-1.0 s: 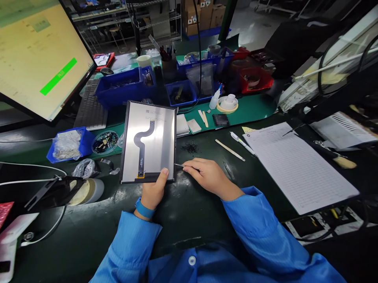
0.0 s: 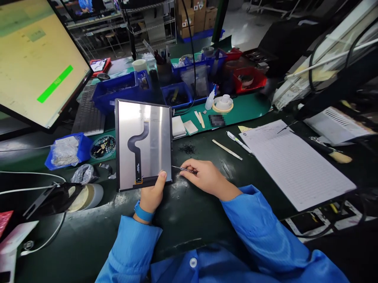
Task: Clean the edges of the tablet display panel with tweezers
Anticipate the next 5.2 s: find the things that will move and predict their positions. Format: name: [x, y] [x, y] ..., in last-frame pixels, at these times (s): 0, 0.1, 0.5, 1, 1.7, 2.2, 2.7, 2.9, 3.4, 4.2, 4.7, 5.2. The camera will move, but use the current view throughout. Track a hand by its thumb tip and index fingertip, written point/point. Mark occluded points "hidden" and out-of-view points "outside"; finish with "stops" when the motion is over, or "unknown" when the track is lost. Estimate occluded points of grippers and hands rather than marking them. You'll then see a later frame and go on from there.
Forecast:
left hand: [165, 172]/[164, 169] [165, 172]/[163, 169] [164, 171]/[162, 168] [163, 171]/[161, 166] [163, 171]/[161, 167] [163, 171]/[160, 166] [162, 170]/[159, 164] [162, 170]/[157, 162] stops
right hand: [182, 172]/[180, 170] [182, 171]/[180, 171] [181, 171]/[179, 171] [182, 170]/[178, 171] [182, 171]/[179, 171] [182, 170]/[178, 170] [181, 173]/[179, 170] [182, 171]/[178, 171] [181, 177]/[178, 175] [181, 177]/[175, 177] [181, 171]/[177, 170] [181, 171]/[178, 169]

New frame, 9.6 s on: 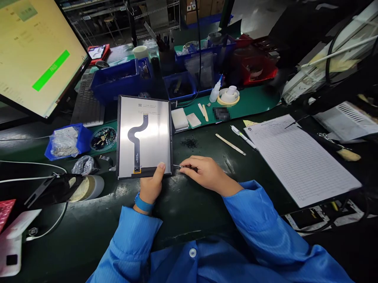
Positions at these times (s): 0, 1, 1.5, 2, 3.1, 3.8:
black metal tweezers: [187, 167] [186, 170] [188, 165] [187, 166] [195, 157] [195, 159]
right hand: [181, 169]/[179, 169] [180, 172]/[177, 171] [183, 165]/[178, 165] [182, 168]/[178, 167] [192, 157]/[186, 161] [190, 157]/[185, 160]

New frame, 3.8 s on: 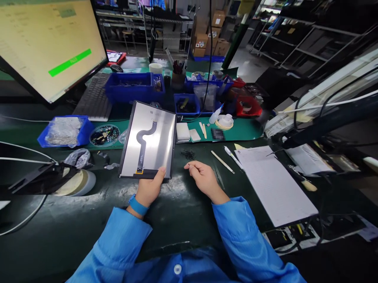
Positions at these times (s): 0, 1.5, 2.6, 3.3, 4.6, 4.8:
black metal tweezers: [194, 168] [195, 173] [197, 177] [191, 170] [192, 160] [181, 172]
right hand: [190, 165]/[184, 167] [190, 167]/[185, 166] [191, 164]/[186, 166] [187, 167]/[187, 170] [207, 165]/[206, 162] [193, 174]/[190, 171]

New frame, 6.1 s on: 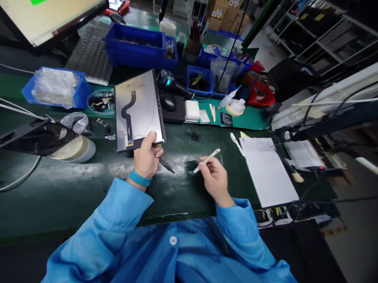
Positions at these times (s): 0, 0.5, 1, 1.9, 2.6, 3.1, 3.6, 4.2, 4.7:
silver tablet display panel: [139, 111] [142, 110] [142, 114] [141, 115] [141, 115] [140, 115] [136, 116] [125, 112] [125, 113]
long pale wooden stick: [207, 160] [174, 170] [178, 166] [200, 171] [197, 172] [190, 173] [206, 170] [182, 167] [179, 166]
left hand: [158, 130]/[151, 143] [158, 131]/[152, 146] [157, 131]/[152, 143] [158, 129]/[153, 143] [158, 130]/[155, 143] [159, 131]/[154, 142] [155, 130]/[152, 142] [146, 126]/[143, 140] [145, 126]/[141, 140]
right hand: [201, 163]/[200, 160] [170, 173]/[169, 174] [175, 169]/[176, 172] [188, 171]/[185, 172] [185, 172]/[182, 172] [182, 172]/[178, 174] [194, 169]/[189, 172] [178, 170]/[176, 167] [178, 168]/[176, 168]

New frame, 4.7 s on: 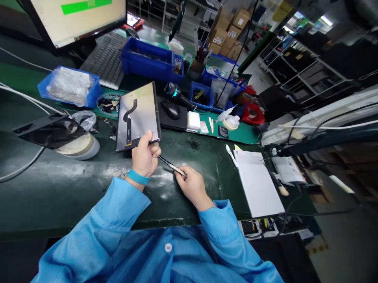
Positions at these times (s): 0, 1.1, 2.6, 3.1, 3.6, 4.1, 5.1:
silver tablet display panel: [138, 117] [144, 117] [165, 126] stops
black metal tweezers: [165, 161] [168, 165] [177, 183] [172, 187] stops
long pale wooden stick: [179, 171] [218, 159] [226, 158] stops
left hand: [155, 130]/[148, 142] [164, 136]/[155, 145] [179, 154]/[174, 161] [178, 153]/[174, 160] [179, 153]/[176, 157] stops
right hand: [177, 173]/[175, 173] [215, 158]/[216, 155] [188, 157]/[188, 161] [188, 158]/[187, 161] [186, 157]/[184, 159] [186, 155]/[188, 161] [187, 155]/[185, 159]

